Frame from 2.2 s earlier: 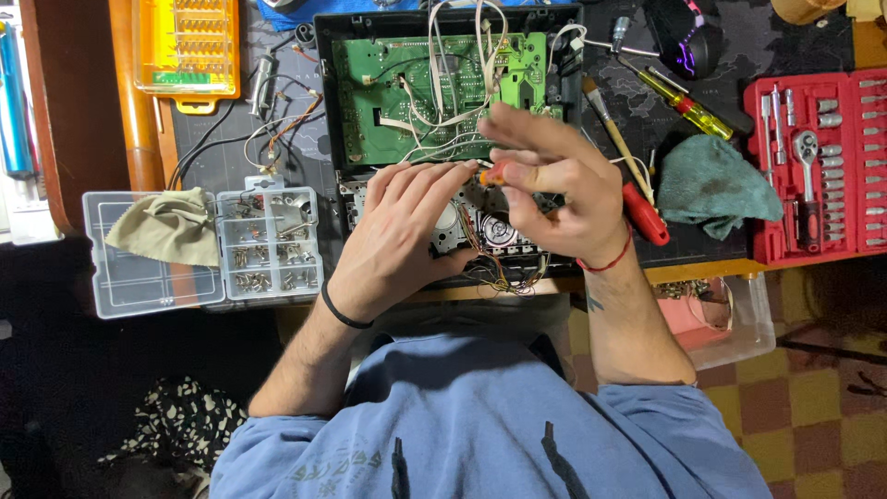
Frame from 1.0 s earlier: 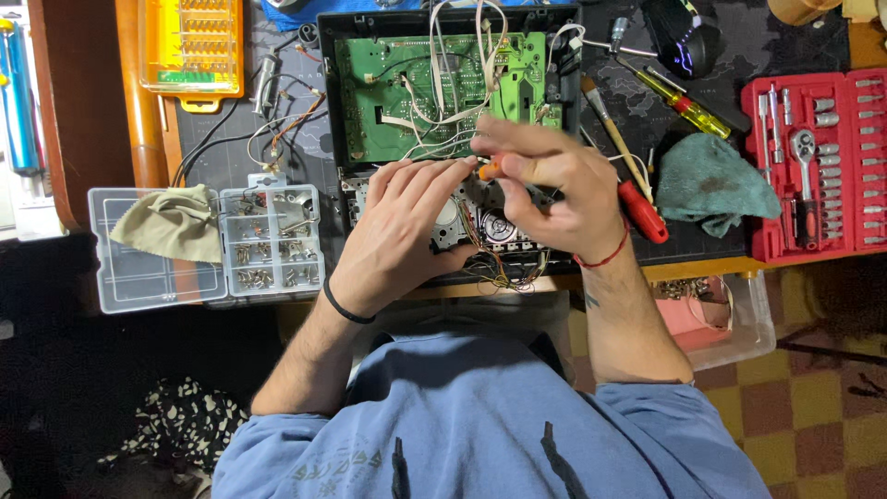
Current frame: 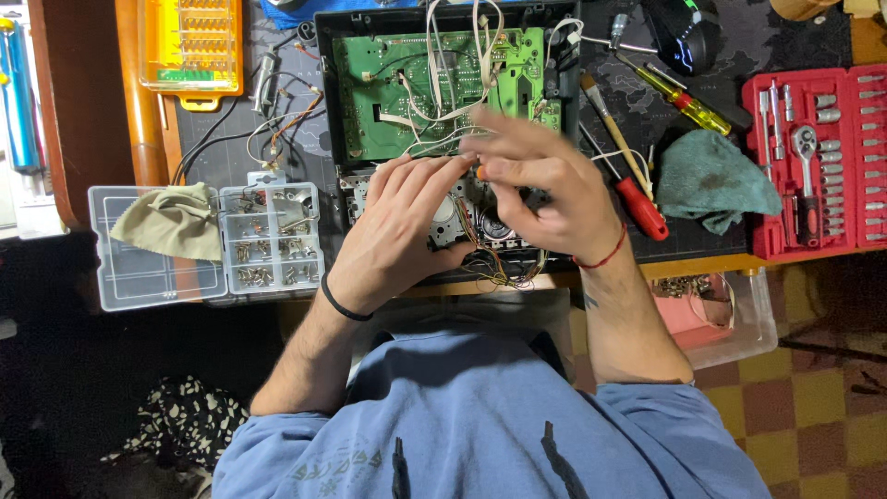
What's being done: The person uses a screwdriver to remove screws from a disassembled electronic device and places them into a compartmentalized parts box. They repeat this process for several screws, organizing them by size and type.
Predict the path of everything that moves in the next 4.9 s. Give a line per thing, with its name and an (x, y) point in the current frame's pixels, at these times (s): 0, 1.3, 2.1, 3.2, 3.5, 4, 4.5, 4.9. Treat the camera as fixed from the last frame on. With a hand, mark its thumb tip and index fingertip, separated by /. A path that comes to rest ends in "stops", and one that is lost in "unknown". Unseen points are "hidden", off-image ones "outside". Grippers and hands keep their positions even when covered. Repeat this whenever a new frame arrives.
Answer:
right hand: (481, 175)/(476, 166) (476, 187)/(469, 173) (486, 169)/(480, 145) (471, 187)/(463, 173) (477, 186)/(479, 168) (477, 175)/(482, 163) (486, 188)/(488, 180) (469, 188)/(479, 181)

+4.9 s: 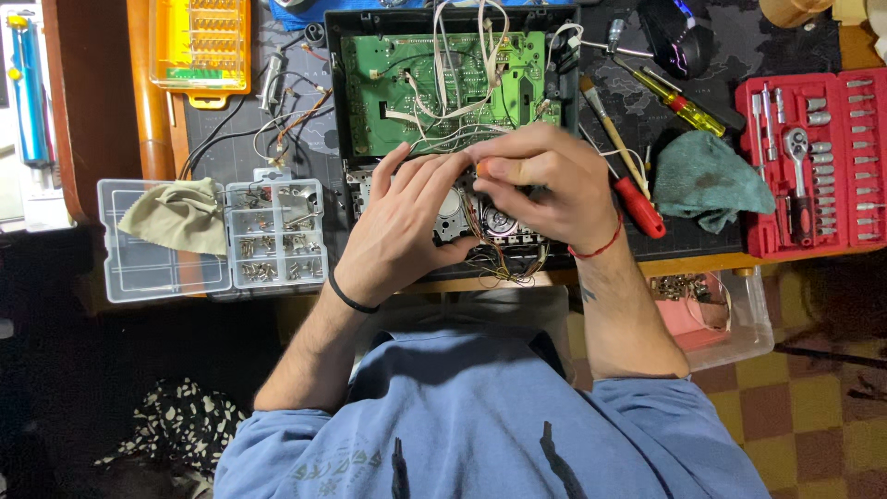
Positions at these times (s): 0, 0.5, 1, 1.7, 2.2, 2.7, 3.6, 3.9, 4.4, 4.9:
red and orange screwdriver: (484, 168) (488, 154) (502, 160) (489, 161) (502, 156) (495, 159) (490, 163) (500, 157) (499, 154) (489, 164)
right hand: (475, 178)/(485, 171) (479, 161)/(493, 144) (492, 166)/(517, 153) (483, 169)/(489, 159) (486, 170)/(524, 147) (483, 173)/(504, 143) (488, 172)/(492, 145) (501, 171)/(504, 136) (506, 155)/(493, 130) (482, 175)/(491, 153)

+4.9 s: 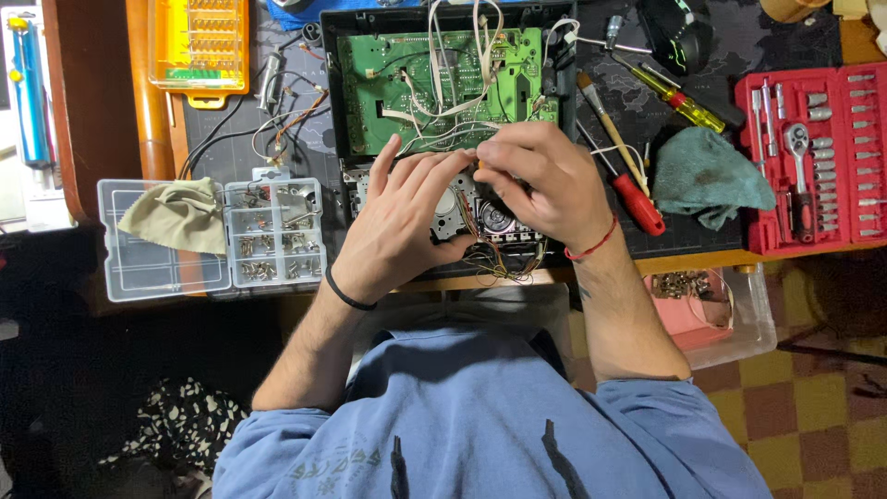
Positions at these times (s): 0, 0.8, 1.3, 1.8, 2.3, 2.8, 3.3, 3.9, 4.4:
right hand: (479, 172)/(486, 150) (485, 171)/(491, 156) (498, 160)/(497, 156) (486, 176)/(501, 160) (479, 177)/(495, 153) (494, 176)/(497, 168) (470, 172)/(480, 158) (480, 167)/(497, 160) (480, 168)/(489, 162)

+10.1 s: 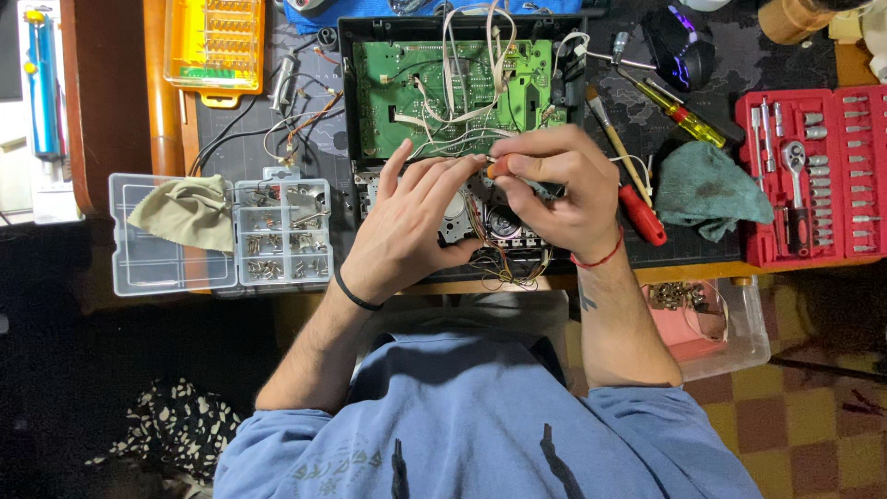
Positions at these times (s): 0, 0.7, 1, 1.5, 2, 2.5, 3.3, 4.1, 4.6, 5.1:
right hand: (492, 175)/(501, 166) (492, 168)/(495, 164) (486, 176)/(500, 165) (530, 157)/(533, 141) (522, 161)/(525, 143) (519, 164)/(522, 146) (492, 173)/(494, 165) (484, 179)/(488, 147) (494, 169)/(495, 133) (502, 165)/(496, 135)

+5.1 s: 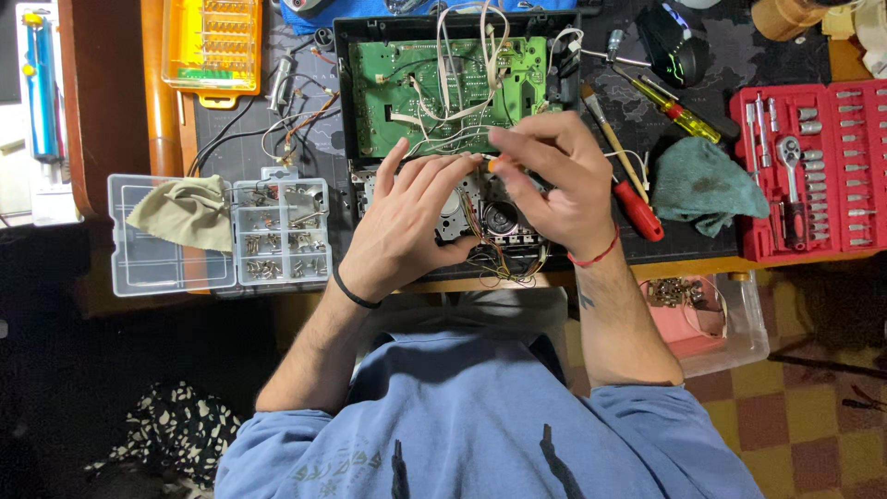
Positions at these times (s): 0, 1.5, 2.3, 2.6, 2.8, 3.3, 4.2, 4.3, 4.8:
red and orange screwdriver: (498, 164) (502, 156) (545, 152) (538, 160) (528, 163) (493, 178) (397, 219) (382, 222) (334, 220)
small metal screw: hidden hidden (485, 188) (473, 203) (466, 209) (434, 217) (323, 218) (304, 221) hidden
left hand: (468, 246)/(476, 156) (466, 248)/(476, 155) (487, 284)/(477, 161) (481, 222)/(471, 199) (472, 219)/(458, 206) (434, 214)/(431, 215) (314, 223)/(316, 222) (290, 225)/(290, 222) (244, 223)/(239, 218)
right hand: (499, 162)/(492, 131) (502, 155)/(505, 117) (576, 144)/(598, 86) (567, 150)/(583, 95) (554, 151)/(566, 105) (519, 171)/(532, 129) (397, 233)/(397, 206) (391, 236)/(385, 214) (349, 227)/(336, 210)

